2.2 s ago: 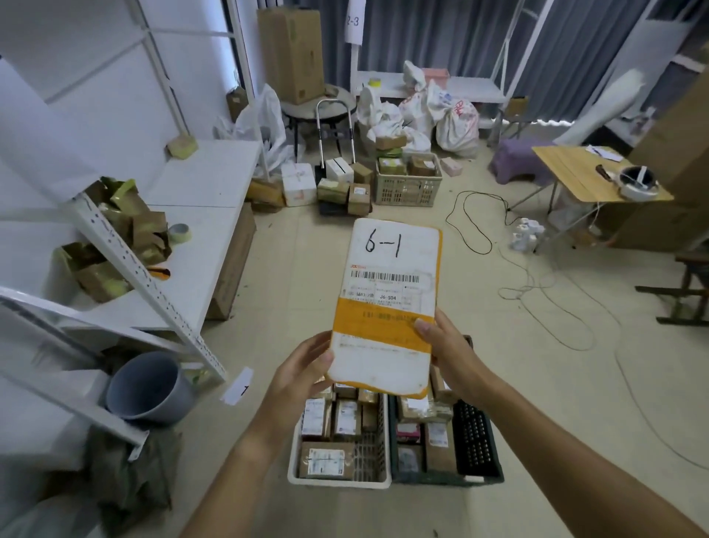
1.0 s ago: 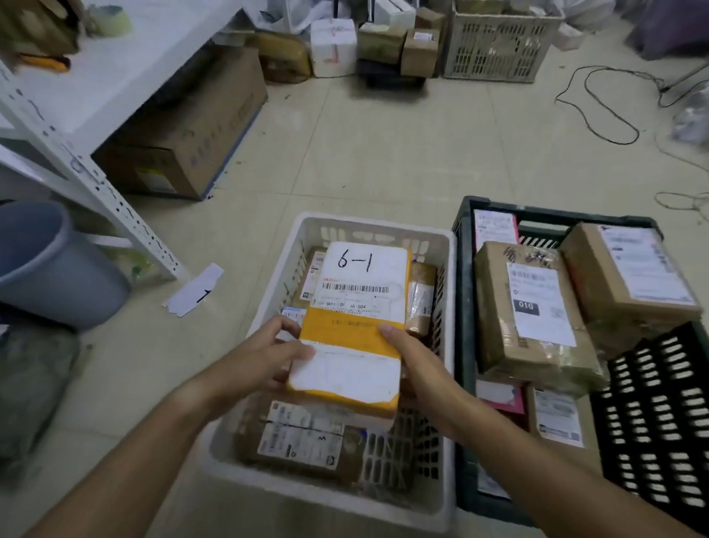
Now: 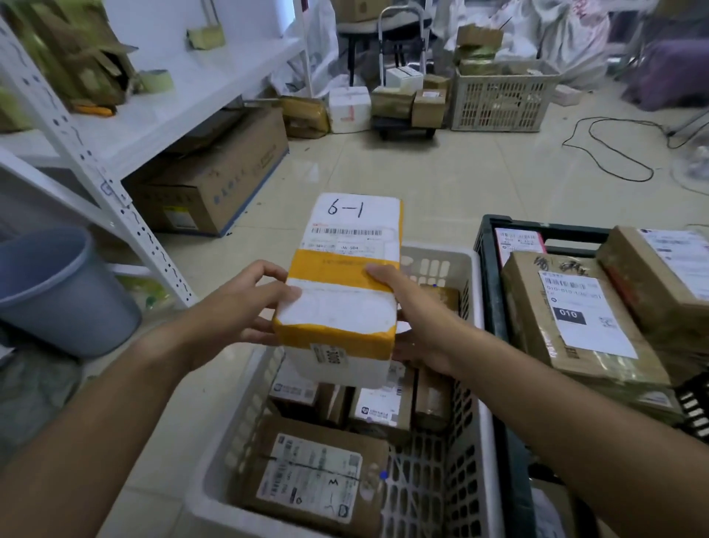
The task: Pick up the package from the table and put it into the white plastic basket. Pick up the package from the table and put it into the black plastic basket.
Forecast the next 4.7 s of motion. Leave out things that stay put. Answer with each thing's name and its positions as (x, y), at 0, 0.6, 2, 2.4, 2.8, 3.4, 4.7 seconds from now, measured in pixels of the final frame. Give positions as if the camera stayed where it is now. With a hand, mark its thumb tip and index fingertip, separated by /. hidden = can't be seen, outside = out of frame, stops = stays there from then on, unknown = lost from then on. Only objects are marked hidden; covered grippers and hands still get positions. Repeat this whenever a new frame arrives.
white foam box with orange tape marked 6-1: (346, 277) (324, 286) (228, 118) stops
left hand: (299, 285)/(297, 278) (286, 275)/(279, 273) unknown
right hand: (370, 266)/(362, 286) (337, 254)/(338, 283) unknown

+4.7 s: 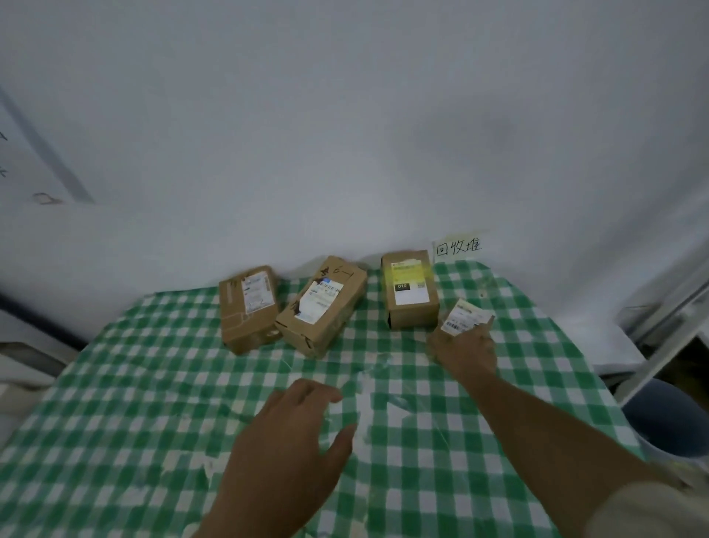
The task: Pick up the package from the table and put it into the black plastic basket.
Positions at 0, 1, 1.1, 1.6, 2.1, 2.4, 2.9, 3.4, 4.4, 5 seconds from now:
small cardboard box with white label: (462, 326) (549, 343) (564, 350) (592, 312) outside hidden hidden hidden hidden hidden
cardboard box with yellow-green tape: (409, 288) (408, 279) (405, 277) (452, 249) (482, 58) hidden hidden hidden hidden hidden
left hand: (357, 413)/(347, 381) (450, 305)/(394, 282) (448, 303)/(389, 281) (486, 296)/(426, 244) (621, 253)/(342, 65) unknown
right hand: (434, 327)/(486, 322) (516, 375)/(595, 325) (529, 378)/(612, 332) (556, 343)/(656, 296) unknown

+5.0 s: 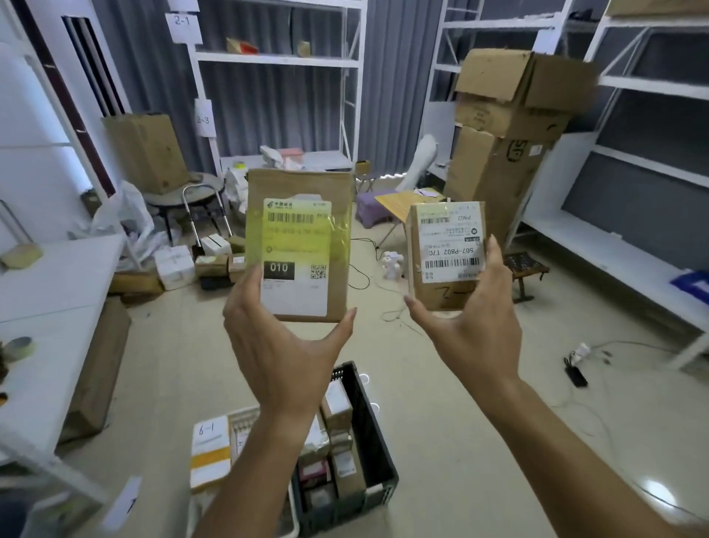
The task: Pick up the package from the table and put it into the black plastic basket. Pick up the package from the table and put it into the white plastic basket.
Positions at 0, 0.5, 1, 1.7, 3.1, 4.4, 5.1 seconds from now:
small cardboard box with white label: (448, 254) (420, 334) (387, 399) (373, 436) (355, 466) hidden hidden
cardboard box with yellow-green tape: (298, 245) (335, 342) (336, 421) (330, 472) (328, 487) hidden hidden
left hand: (350, 310)/(256, 270) (371, 381)/(310, 353) (357, 447)/(315, 430) (317, 499)/(319, 461) (316, 502)/(318, 476) (237, 242)/(229, 231) (248, 213)/(217, 179)
right hand: (408, 296)/(493, 237) (403, 364)/(441, 319) (378, 424)/(400, 386) (367, 459)/(383, 425) (355, 478)/(362, 453) (325, 228)/(326, 219) (337, 178)/(338, 171)

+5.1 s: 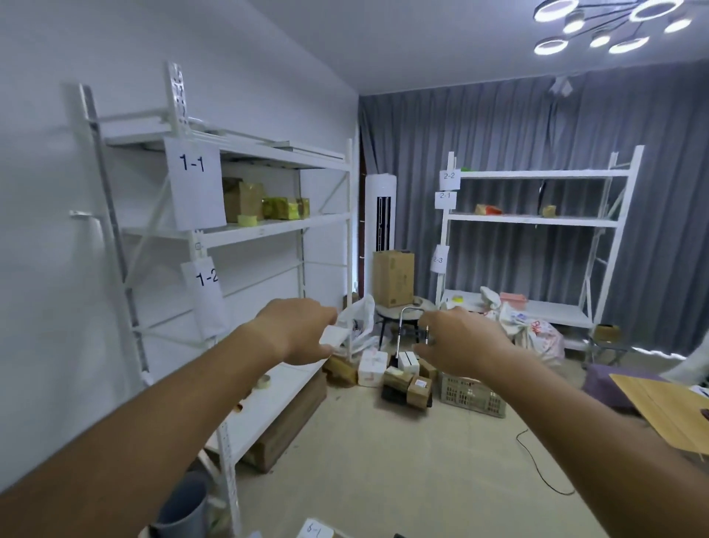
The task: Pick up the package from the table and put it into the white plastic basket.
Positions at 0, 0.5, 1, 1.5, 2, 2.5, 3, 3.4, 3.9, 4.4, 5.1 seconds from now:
left hand: (337, 345)/(335, 318) (336, 342)/(338, 314) (371, 356)/(379, 323) (431, 360)/(441, 320) (424, 352)/(422, 320) (343, 336)/(339, 308) (95, 370)/(100, 341) outside outside outside outside
right hand: (416, 339)/(424, 334) (411, 346)/(420, 325) (468, 374)/(487, 352) (553, 383)/(577, 370) (524, 360)/(538, 349) (416, 341)/(427, 329) (182, 358)/(204, 332) outside outside outside outside

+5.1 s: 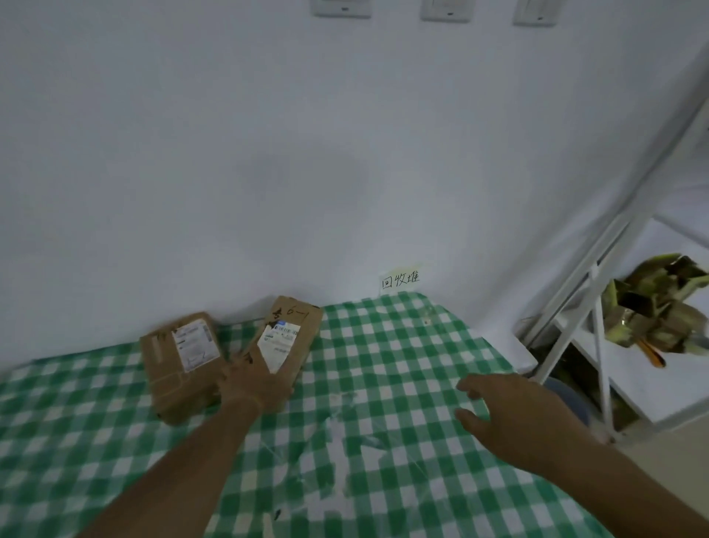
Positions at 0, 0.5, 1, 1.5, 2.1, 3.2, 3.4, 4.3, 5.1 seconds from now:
long cardboard box marked 6-1: (281, 345) (308, 323) (320, 287) (360, 287) (378, 314) outside outside hidden hidden
flat cardboard box marked 7936 and 1-2: (185, 365) (185, 365) (185, 365) (179, 358) (193, 363) (355, 168) (614, 64) hidden hidden
left hand: (295, 377)/(254, 344) (314, 366)/(275, 326) (318, 376)/(249, 285) (186, 376)/(178, 375) (201, 384)/(191, 396) (294, 253)/(303, 237) (577, 226)/(482, 181) unknown
right hand: (450, 403)/(450, 376) (419, 381)/(425, 361) (315, 304)/(361, 292) (358, 310)/(385, 287) (374, 333)/(400, 310) outside outside unknown

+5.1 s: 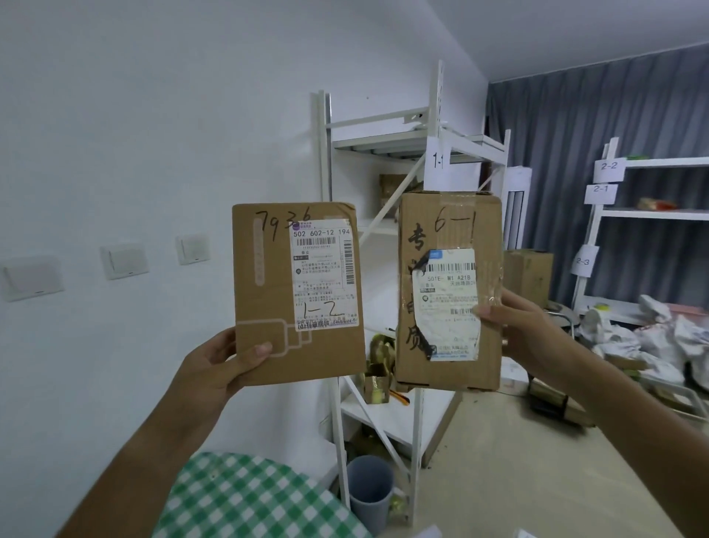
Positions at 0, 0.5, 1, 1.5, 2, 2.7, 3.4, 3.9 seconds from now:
long cardboard box marked 6-1: (450, 291) (643, 337) outside outside outside outside outside outside
flat cardboard box marked 7936 and 1-2: (298, 293) (466, 316) (693, 393) (631, 467) outside outside outside outside
left hand: (267, 352)/(271, 326) (445, 366)/(427, 340) (688, 433)/(644, 415) (615, 489)/(603, 481) outside outside outside outside
right hand: (475, 311)/(460, 286) (682, 368)/(655, 337) outside outside outside outside outside outside

